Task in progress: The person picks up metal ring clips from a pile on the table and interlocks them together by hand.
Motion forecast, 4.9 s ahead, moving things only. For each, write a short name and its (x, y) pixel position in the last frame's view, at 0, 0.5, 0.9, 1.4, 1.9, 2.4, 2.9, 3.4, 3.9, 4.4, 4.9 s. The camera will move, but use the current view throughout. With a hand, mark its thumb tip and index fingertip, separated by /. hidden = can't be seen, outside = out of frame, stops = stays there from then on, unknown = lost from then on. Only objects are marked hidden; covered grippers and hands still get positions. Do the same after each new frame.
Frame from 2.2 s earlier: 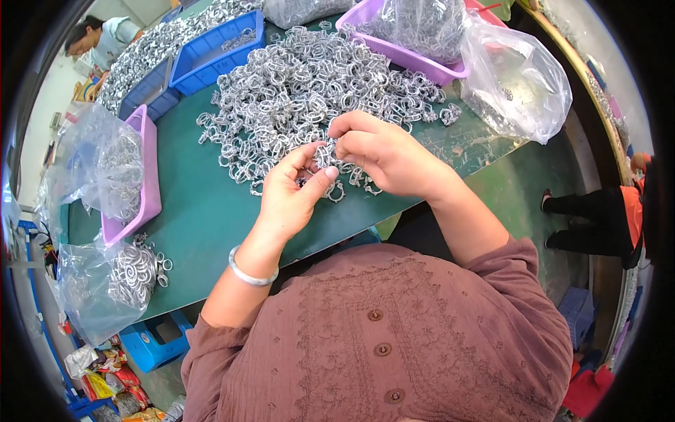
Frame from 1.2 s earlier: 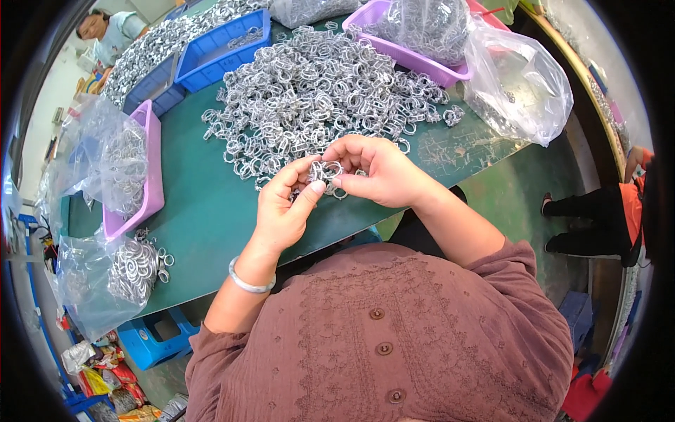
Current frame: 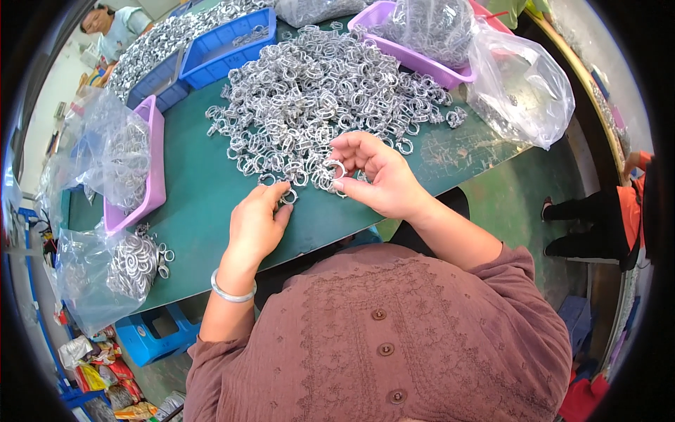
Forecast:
bunch of metal ring clips: (287, 196) (292, 205) (298, 212) (289, 202) (289, 203) (291, 202) (293, 202) (281, 200) (269, 199) (287, 187) hidden
silver metal ring clip: (333, 171) (326, 183) (322, 181) (324, 181) (325, 183) (326, 185) (322, 185) (324, 188) hidden hidden hidden
left hand: (288, 206)/(285, 183) (305, 177)/(318, 187) (303, 176)/(315, 187) (316, 192)/(319, 171) (320, 197)/(318, 170) (320, 200)/(319, 175) (314, 198)/(314, 179) (311, 199)/(312, 181) (254, 183)/(270, 155) (296, 161)/(305, 154) (305, 173)/(311, 163)
right hand: (340, 184)/(333, 146) (334, 195)/(327, 158) (337, 190)/(330, 163) (337, 186)/(328, 173) (338, 190)/(330, 173) (340, 189)/(332, 168) (338, 191)/(330, 174) (339, 182)/(333, 176) (336, 189)/(341, 183) (322, 177)/(329, 173) (328, 172)/(328, 168)

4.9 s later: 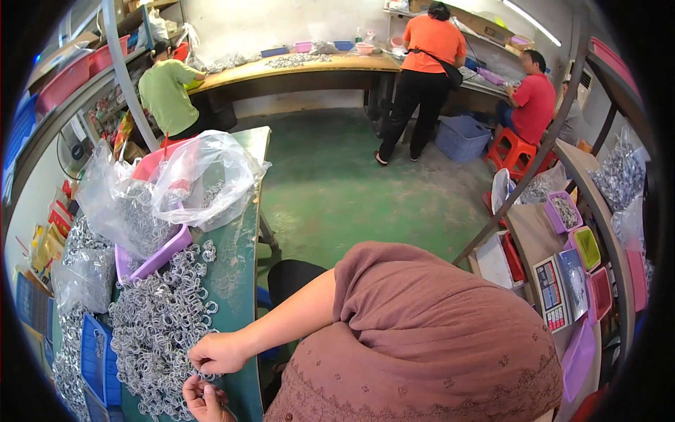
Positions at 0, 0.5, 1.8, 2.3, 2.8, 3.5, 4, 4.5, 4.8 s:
left hand: (203, 385)/(199, 377) (217, 384)/(221, 384) (231, 382)/(236, 382) (227, 385)/(230, 377) stops
right hand: (207, 371)/(205, 369) (225, 388)/(217, 380) (240, 391)/(231, 377) (241, 390)/(227, 378) (235, 388)/(227, 378) stops

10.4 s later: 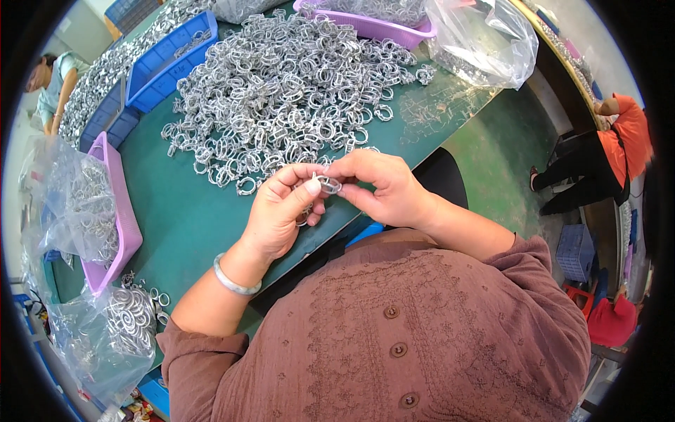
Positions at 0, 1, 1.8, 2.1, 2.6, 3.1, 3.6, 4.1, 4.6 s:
silver metal ring clip: hidden hidden (322, 158) (316, 174) (326, 173) stops
left hand: (314, 180)/(323, 169) (299, 177)/(312, 172) (307, 174)/(323, 183) (299, 168)/(317, 175) (306, 173)/(325, 176) (300, 168)/(322, 175) (310, 174)/(321, 177) (313, 178)/(320, 173) (309, 174)/(318, 171)
right hand: (345, 185)/(334, 170) (340, 124)/(335, 114) (330, 154)/(328, 143) (330, 181)/(316, 164) (341, 180)/(332, 157) (341, 177)/(337, 158) (340, 177)/(336, 159) (343, 171)/(333, 160) (346, 175)/(341, 164)

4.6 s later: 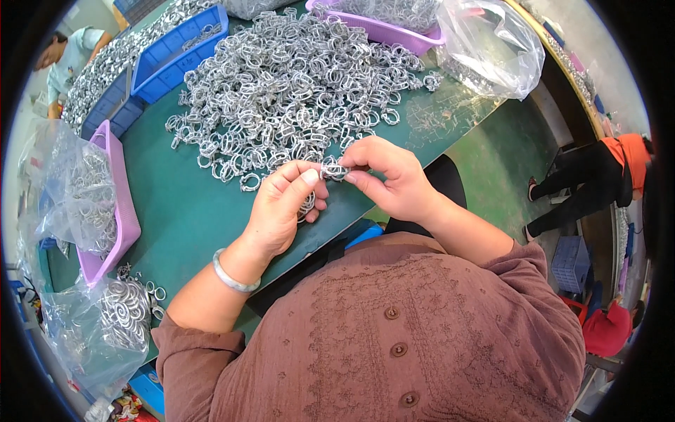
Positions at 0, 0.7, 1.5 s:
left hand: (315, 173)/(323, 170) (321, 180)/(325, 170) (321, 183)/(330, 159)

